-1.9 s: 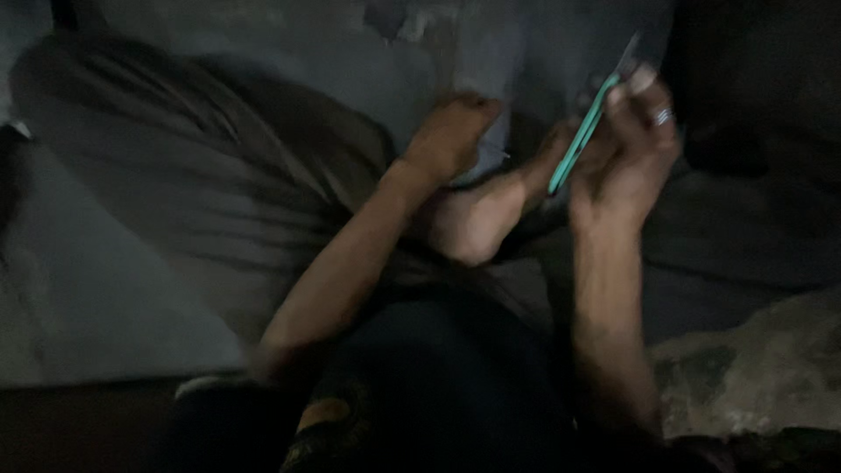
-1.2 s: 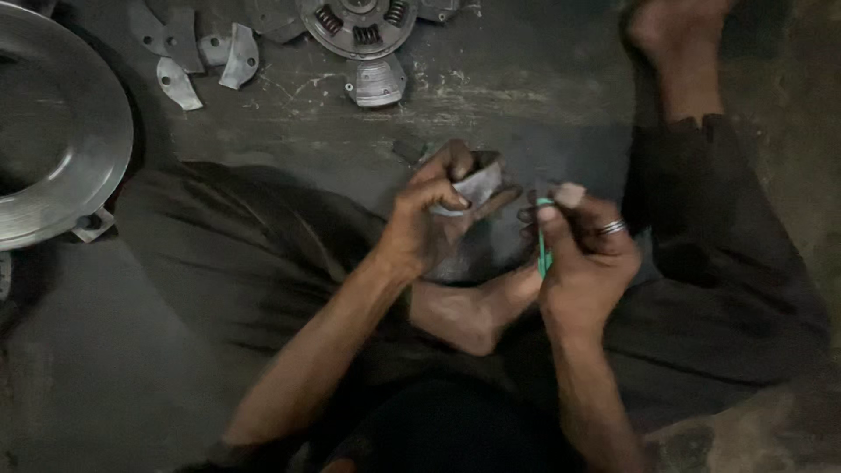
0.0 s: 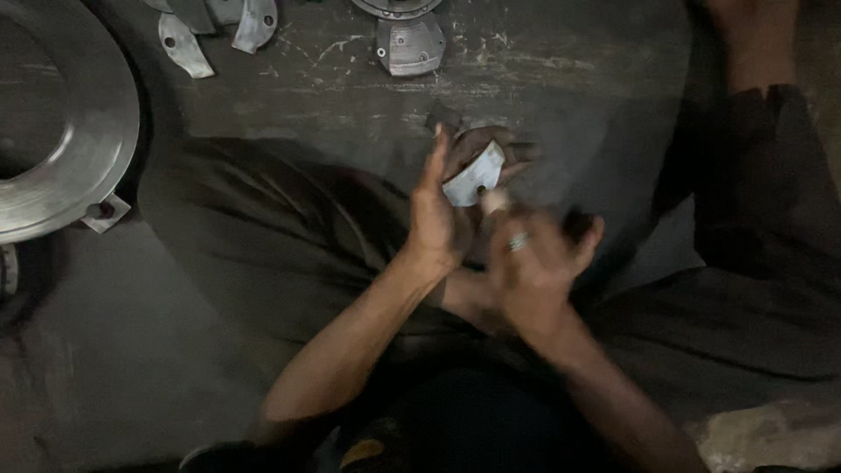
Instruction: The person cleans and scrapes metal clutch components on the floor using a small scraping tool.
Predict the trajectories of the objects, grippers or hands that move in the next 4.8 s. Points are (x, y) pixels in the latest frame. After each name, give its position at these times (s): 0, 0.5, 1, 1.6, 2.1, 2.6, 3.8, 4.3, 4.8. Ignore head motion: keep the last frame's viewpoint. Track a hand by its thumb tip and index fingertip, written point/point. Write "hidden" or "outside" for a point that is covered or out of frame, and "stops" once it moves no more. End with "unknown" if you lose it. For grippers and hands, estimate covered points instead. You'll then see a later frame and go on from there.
green utility knife: (482, 192) (484, 185) (476, 200) (474, 202) hidden hidden (475, 198) (511, 171) (499, 174)
left hand: (437, 128)/(511, 140) (430, 128)/(509, 142) (428, 125)/(512, 135) (431, 120)/(519, 122) (424, 129)/(510, 131) (428, 128)/(511, 137) stops
right hand: (501, 234)/(502, 221) (504, 221)/(509, 211) (496, 224)/(490, 208) (493, 235)/(497, 229) (501, 222)/(507, 213) (505, 218)/(510, 213) (496, 220)/(494, 223) (521, 188)/(527, 195) (514, 206)/(516, 196)

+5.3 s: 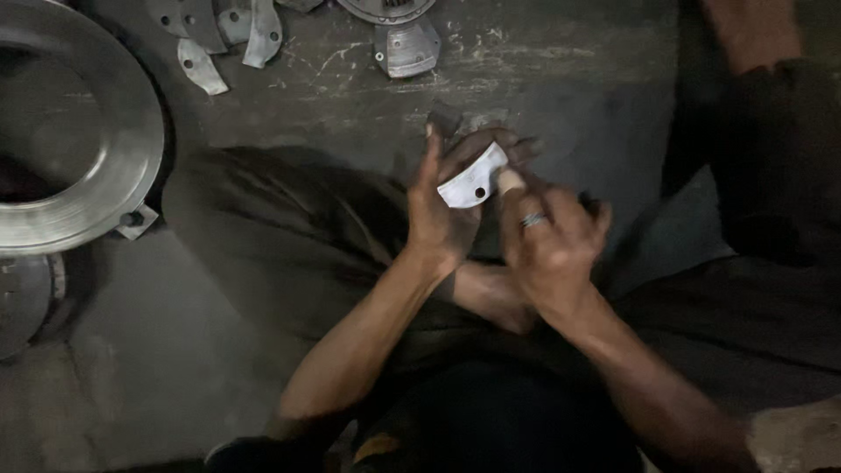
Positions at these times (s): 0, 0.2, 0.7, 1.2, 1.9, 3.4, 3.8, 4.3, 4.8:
green utility knife: (498, 169) (500, 167) (507, 161) (500, 168) (533, 214) (501, 180) (495, 187) (499, 182) (517, 157)
small curved metal plate with a hole: (473, 179) (474, 178) (474, 181) (473, 176) (490, 174) (493, 168) stops
left hand: (426, 125)/(512, 138) (426, 128)/(505, 134) (426, 130)/(501, 134) (429, 124)/(512, 136) (439, 123)/(510, 139) (449, 127)/(510, 101) (455, 127)/(501, 111) (454, 133)/(498, 117) (455, 135)/(502, 122)
right hand: (517, 192)/(519, 193) (514, 196)/(525, 212) (521, 180)/(522, 176) (525, 207)/(516, 193) (539, 187)/(550, 173) (525, 201)/(517, 195) (521, 210)/(508, 196) (526, 206)/(515, 193) (544, 187)/(538, 169)

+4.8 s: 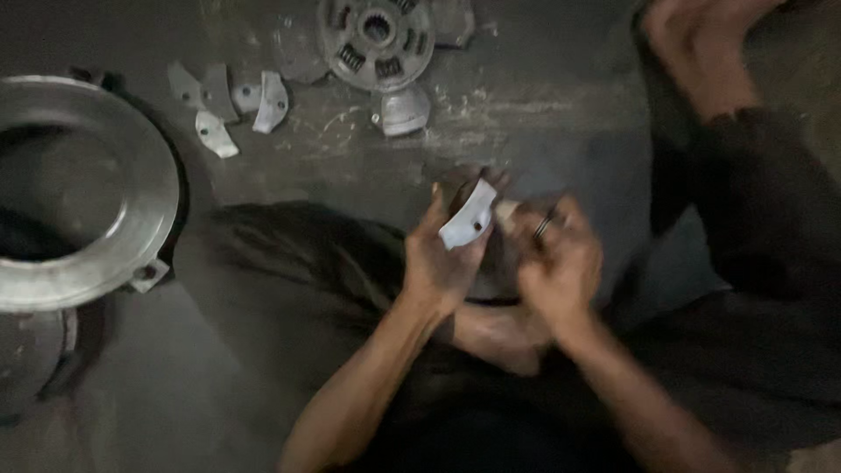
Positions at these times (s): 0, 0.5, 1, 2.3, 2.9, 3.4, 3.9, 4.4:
green utility knife: (494, 206) (488, 205) (485, 202) (522, 259) (507, 245) (504, 261) (540, 258) (517, 242)
small curved metal plate with a hole: (469, 217) (466, 211) (468, 207) (242, 121) stops
left hand: (435, 190)/(477, 177) (429, 182)/(471, 164) (428, 178)/(478, 164) (373, 168)/(407, 155) (302, 135)/(328, 119) (372, 131)/(367, 117) (351, 88)/(312, 79) (361, 74)/(331, 73)
right hand: (521, 232)/(513, 216) (506, 221)/(503, 207) (504, 220)/(503, 209) (517, 230)/(520, 216) (509, 219)/(506, 220) (500, 238)/(499, 225) (548, 228)/(553, 217) (517, 211)/(516, 195)

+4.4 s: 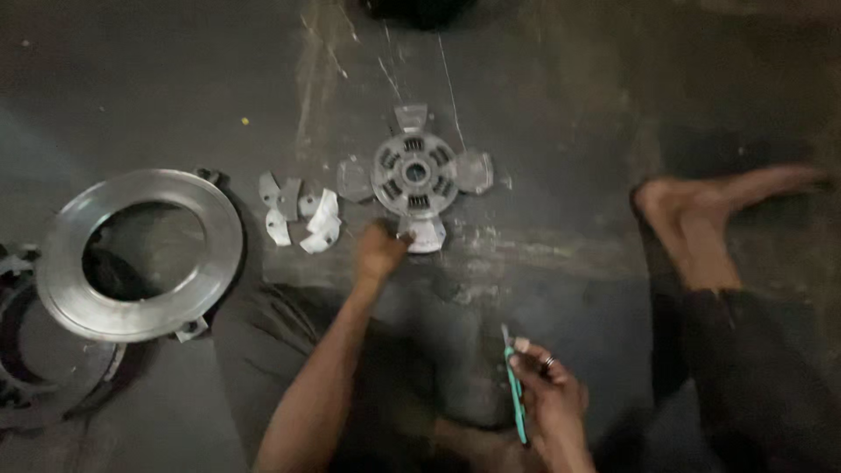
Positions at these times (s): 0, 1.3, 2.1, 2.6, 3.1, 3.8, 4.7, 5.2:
green utility knife: (515, 386) outside (468, 444) (476, 369) (464, 364) (498, 392) (417, 382) (407, 388)
dark metal ring with inner teeth: (47, 344) (47, 344) (47, 344) outside outside (65, 280) (401, 301) (397, 305)
left hand: (412, 236)/(392, 232) outside outside (95, 375)/(40, 353) (36, 402)/(22, 369) outside (351, 262)/(349, 284) (342, 272)/(356, 285)
right hand: (516, 357)/(517, 344) outside (455, 415)/(448, 394) (463, 350)/(459, 338) (461, 346)/(459, 336) (501, 353)/(490, 340) (419, 398)/(421, 377) (411, 400)/(415, 383)

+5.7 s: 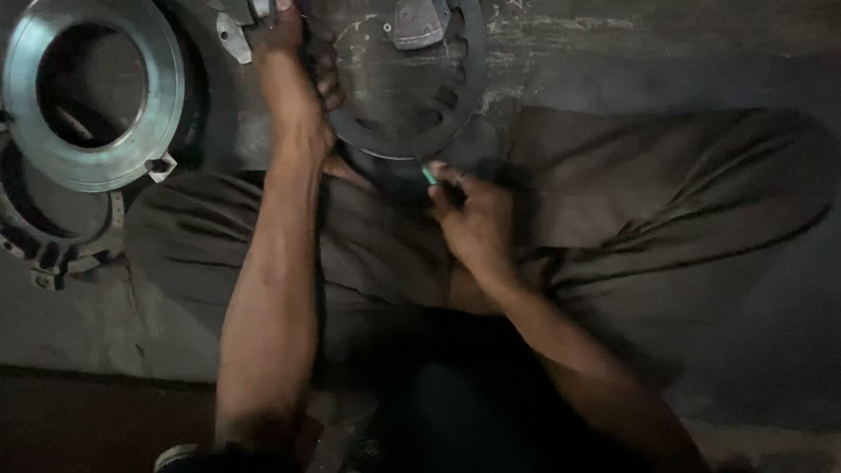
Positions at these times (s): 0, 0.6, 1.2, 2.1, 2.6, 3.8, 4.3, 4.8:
green utility knife: (428, 175) (444, 163) (442, 156) (442, 155) (444, 162) (448, 153) stops
left hand: (277, 4)/(320, 47) (282, 5)/(311, 35) (284, 6)/(316, 45) (290, 6)/(319, 41) (294, 8)/(319, 41) (301, 15)/(323, 37) stops
right hand: (436, 185)/(438, 166) (446, 177)/(450, 158) (448, 168)/(450, 150) (446, 166)/(447, 146) (452, 174)/(448, 147) (454, 169)/(446, 141) (450, 173)/(450, 131) (450, 165)/(446, 130)

